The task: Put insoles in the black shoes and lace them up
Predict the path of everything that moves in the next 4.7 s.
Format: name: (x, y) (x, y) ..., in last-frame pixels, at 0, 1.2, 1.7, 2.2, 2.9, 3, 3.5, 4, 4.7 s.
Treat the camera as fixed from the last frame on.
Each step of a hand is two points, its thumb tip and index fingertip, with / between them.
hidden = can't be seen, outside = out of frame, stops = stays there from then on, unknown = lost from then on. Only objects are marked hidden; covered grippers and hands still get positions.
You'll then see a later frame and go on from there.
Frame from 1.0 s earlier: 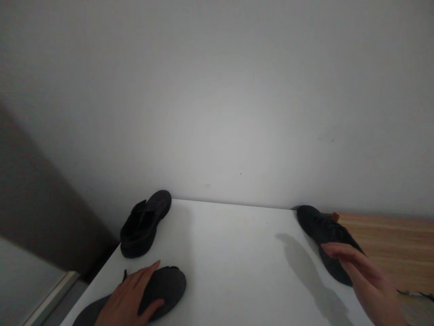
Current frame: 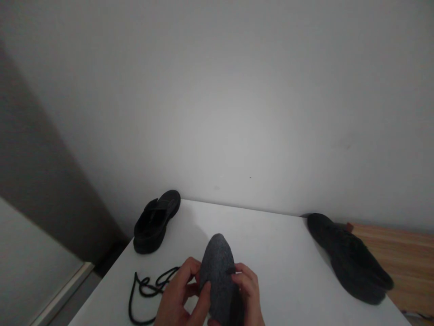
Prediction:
black shoe with open flaps: (156, 222) (205, 246) (224, 263) (245, 281) (247, 285) (248, 284) (250, 284) (244, 278) (241, 278)
gray insole: (221, 281) (273, 274) (273, 277) (277, 275) (268, 261) (272, 256) (295, 279) (257, 295) (247, 288)
right hand: (225, 296)/(229, 277) (277, 296)/(273, 285) (276, 299)/(271, 287) (279, 299)/(276, 287) (269, 286)/(266, 270) (276, 277)/(273, 265) (303, 300)/(285, 283) (287, 323)/outside (270, 296)/(260, 299)

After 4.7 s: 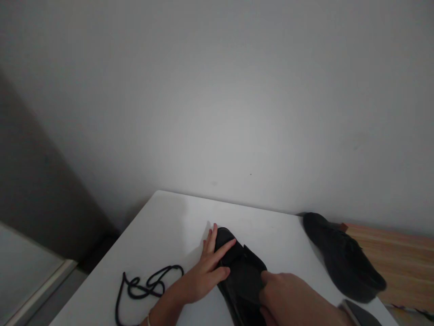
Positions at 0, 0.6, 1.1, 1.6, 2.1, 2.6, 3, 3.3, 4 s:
right hand: (274, 301)/(261, 303) (250, 279)/(239, 285) (244, 281)/(234, 278) (249, 274)/(236, 278) (245, 278)/(235, 284) (279, 316)/outside (270, 325)/outside (254, 290)/(242, 293) (248, 297)/(238, 292)

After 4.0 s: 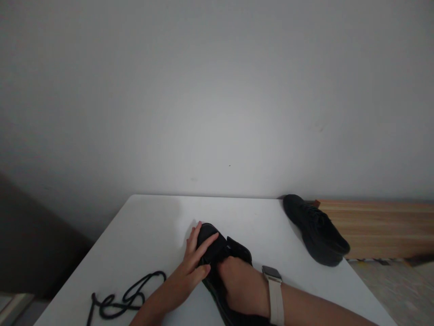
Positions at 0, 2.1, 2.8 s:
left hand: (207, 263)/(216, 238) (230, 317)/(231, 252) (215, 296)/(238, 275)

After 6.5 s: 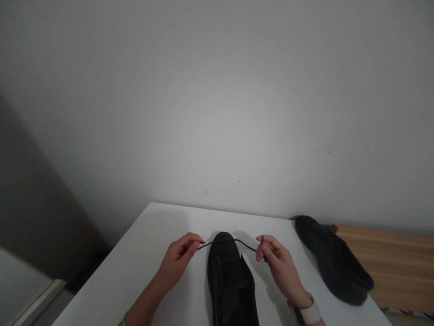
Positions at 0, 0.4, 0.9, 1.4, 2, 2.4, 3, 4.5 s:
black shoelace: (227, 240) (212, 241) stops
left hand: (200, 242)/(202, 245) (208, 258)/(211, 262) (209, 263)/(214, 267) (211, 261)/(215, 266) (212, 261)/(218, 261) (211, 261)/(218, 261) (212, 260)/(215, 261) (214, 265)/(222, 265)
right hand: (262, 242)/(259, 242) (248, 253)/(249, 256) (249, 254)/(250, 260) (253, 264)/(254, 271) (248, 261)/(250, 266) (247, 263)/(249, 267) (248, 265)/(248, 269) (248, 267)/(234, 264)

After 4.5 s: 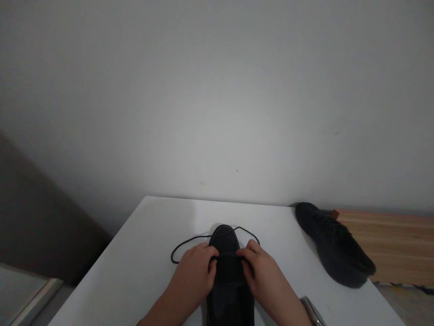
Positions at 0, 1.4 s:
black shoelace: (210, 236) (222, 258)
left hand: (211, 260)/(220, 258) (222, 294)/(233, 291)
right hand: (247, 260)/(232, 257) (239, 293)/(234, 292)

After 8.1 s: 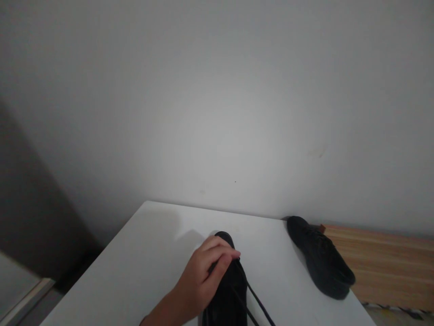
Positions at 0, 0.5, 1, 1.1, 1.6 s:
black shoelace: hidden hidden (237, 279) (233, 268) (222, 255)

